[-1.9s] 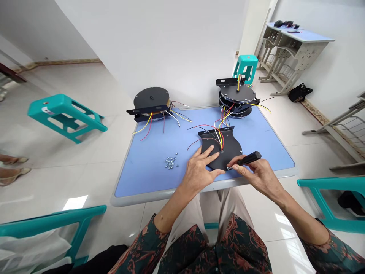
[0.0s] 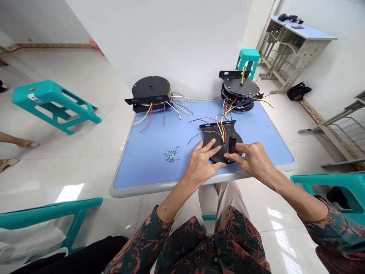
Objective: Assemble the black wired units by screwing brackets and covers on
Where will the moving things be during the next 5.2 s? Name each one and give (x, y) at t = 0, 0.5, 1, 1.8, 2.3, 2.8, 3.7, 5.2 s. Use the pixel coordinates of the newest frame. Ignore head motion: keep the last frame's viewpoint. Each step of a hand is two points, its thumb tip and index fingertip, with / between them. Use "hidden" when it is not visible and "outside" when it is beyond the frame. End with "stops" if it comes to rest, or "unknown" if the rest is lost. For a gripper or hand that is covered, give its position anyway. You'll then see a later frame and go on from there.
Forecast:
black round wired unit with bracket: (222, 142) (223, 143) (224, 145) (226, 147) (232, 151) stops
black-handled screwdriver: (232, 146) (238, 144) (248, 145) (236, 146) (235, 145) (237, 147) stops
left hand: (224, 163)/(221, 147) (225, 164)/(222, 147) (225, 164)/(222, 147) (223, 157)/(218, 143) (239, 152)/(236, 153) (236, 154)/(239, 157) (235, 160)/(233, 162) (234, 158)/(233, 162)
right hand: (225, 152)/(230, 159) (228, 151)/(234, 160) (233, 153)/(235, 159) (230, 154)/(236, 162) (232, 153)/(234, 159) (247, 147)/(234, 141) (242, 143)/(240, 144) (235, 141)/(237, 140)

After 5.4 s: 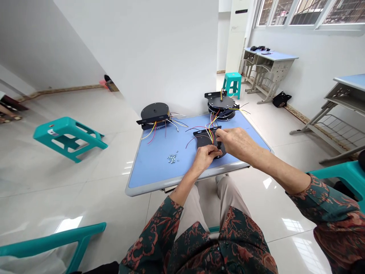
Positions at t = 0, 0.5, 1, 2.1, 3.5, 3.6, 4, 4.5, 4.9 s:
black round wired unit with bracket: (210, 142) (210, 142) (210, 142) (210, 142) (213, 143) (213, 143) (215, 147) (217, 148) (214, 141)
black-handled screwdriver: (219, 145) (219, 144) (220, 144) (218, 144) (234, 149) (234, 147) (237, 136) (238, 151) (235, 140)
left hand: (221, 153)/(219, 155) (220, 152)/(220, 153) (222, 152)/(221, 152) (222, 150)/(219, 155) (200, 138)/(203, 129) (198, 137)/(202, 130) (198, 143)/(202, 133) (196, 150)/(201, 138) (211, 159)/(207, 143)
right hand: (218, 139)/(217, 139) (219, 138)/(218, 139) (218, 136)/(225, 138) (217, 138)/(217, 138) (227, 152)/(228, 152) (228, 150)/(228, 149) (230, 139)/(229, 138) (229, 154)/(230, 143) (229, 142)/(230, 134)

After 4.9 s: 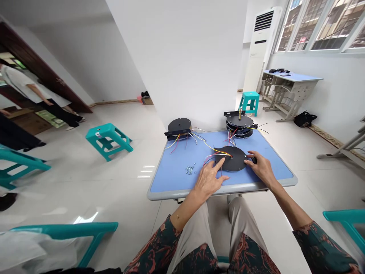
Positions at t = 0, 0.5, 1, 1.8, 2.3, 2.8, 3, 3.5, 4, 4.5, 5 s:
black-handled screwdriver: (253, 159) (260, 163) (263, 163) (263, 164) (263, 164) (262, 164) (262, 164) (260, 164) (246, 142) (246, 141) (238, 146)
left hand: (227, 176)/(224, 159) (190, 167)/(193, 167) (195, 169)/(198, 169) (189, 164)/(192, 159) (192, 167)/(199, 167) (199, 169)/(203, 173) (201, 169)/(206, 173) (219, 179)/(220, 182) (217, 140)/(217, 140) (224, 145)/(227, 143) (228, 145)/(227, 137)
right hand: (246, 160)/(247, 152) (252, 161)/(252, 159) (255, 161)/(255, 159) (255, 161)/(255, 161) (255, 161)/(255, 161) (254, 161)/(254, 162) (254, 162)/(253, 161) (252, 161)/(250, 160) (241, 142)/(239, 143) (236, 141)/(236, 142) (227, 146)/(226, 147)

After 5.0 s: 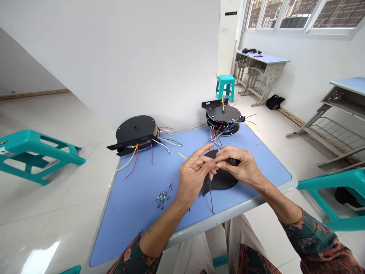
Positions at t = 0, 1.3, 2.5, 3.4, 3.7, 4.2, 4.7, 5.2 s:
black round wired unit with bracket: (219, 172) (221, 169) (221, 171) (221, 181) (222, 181) (224, 184) (224, 180) (225, 179)
black-handled screwdriver: (233, 161) (238, 138) (238, 146) stops
left hand: (218, 161)/(213, 144) (230, 192)/(223, 154) (218, 158)/(215, 145) (210, 170)/(206, 167) (211, 170)/(206, 166) (217, 176)/(208, 168) (219, 173)/(207, 165) (219, 171)/(207, 162)
right hand: (216, 164)/(215, 164) (233, 140)/(232, 137) (243, 173)/(243, 179) (242, 190)/(243, 168) (240, 195)/(242, 167) (239, 200)/(247, 164) (239, 194)/(248, 164) (244, 193)/(241, 186)

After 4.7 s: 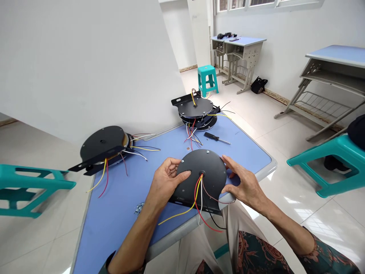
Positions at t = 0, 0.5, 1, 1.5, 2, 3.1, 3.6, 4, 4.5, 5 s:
black round wired unit with bracket: (201, 177) (202, 176) (202, 174) (203, 171) (203, 171) (201, 169) (200, 167) (201, 167) (202, 163) (202, 163)
left hand: (193, 172)/(182, 165) (191, 170)/(180, 163) (189, 168)/(188, 157) (199, 178)/(197, 165) (200, 178)/(197, 164) (196, 175)/(194, 162) (195, 174)/(192, 161) (195, 173)/(193, 159) (202, 179)/(198, 164) (201, 178)/(197, 160)
right hand: (218, 187)/(223, 155) (221, 186)/(220, 179) (223, 172)/(223, 180) (224, 167)/(225, 175) (225, 167)/(219, 169) (220, 170)/(222, 179) (220, 178)/(220, 183) (221, 180)/(229, 182) (221, 172)/(221, 178) (219, 174)/(220, 177)

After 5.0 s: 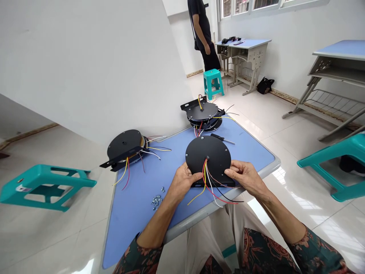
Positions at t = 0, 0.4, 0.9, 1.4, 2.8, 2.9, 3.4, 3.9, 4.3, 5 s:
black round wired unit with bracket: (208, 161) (207, 160) (207, 160) (207, 160) (207, 160) (207, 160) (176, 148) (172, 147) (181, 150) (189, 152)
black-handled screwdriver: (221, 139) (221, 139) (221, 139) (221, 139) (221, 139) (221, 139) (221, 139) (215, 135) (212, 140) (217, 143)
left hand: (208, 173)/(205, 158) (208, 171)/(200, 151) (207, 170)/(199, 152) (207, 170)/(199, 151) (204, 169)/(202, 157) (203, 169)/(200, 157) (177, 158)/(175, 156) (173, 158)/(172, 153) (180, 160)/(178, 153) (186, 162)/(180, 148)
right hand: (224, 170)/(225, 173) (223, 171)/(226, 174) (222, 170)/(233, 176) (222, 171)/(227, 175) (221, 170)/(226, 175) (221, 170)/(225, 176) (232, 150)/(228, 150) (216, 139)/(214, 142) (213, 140)/(217, 142) (217, 162)/(217, 159)

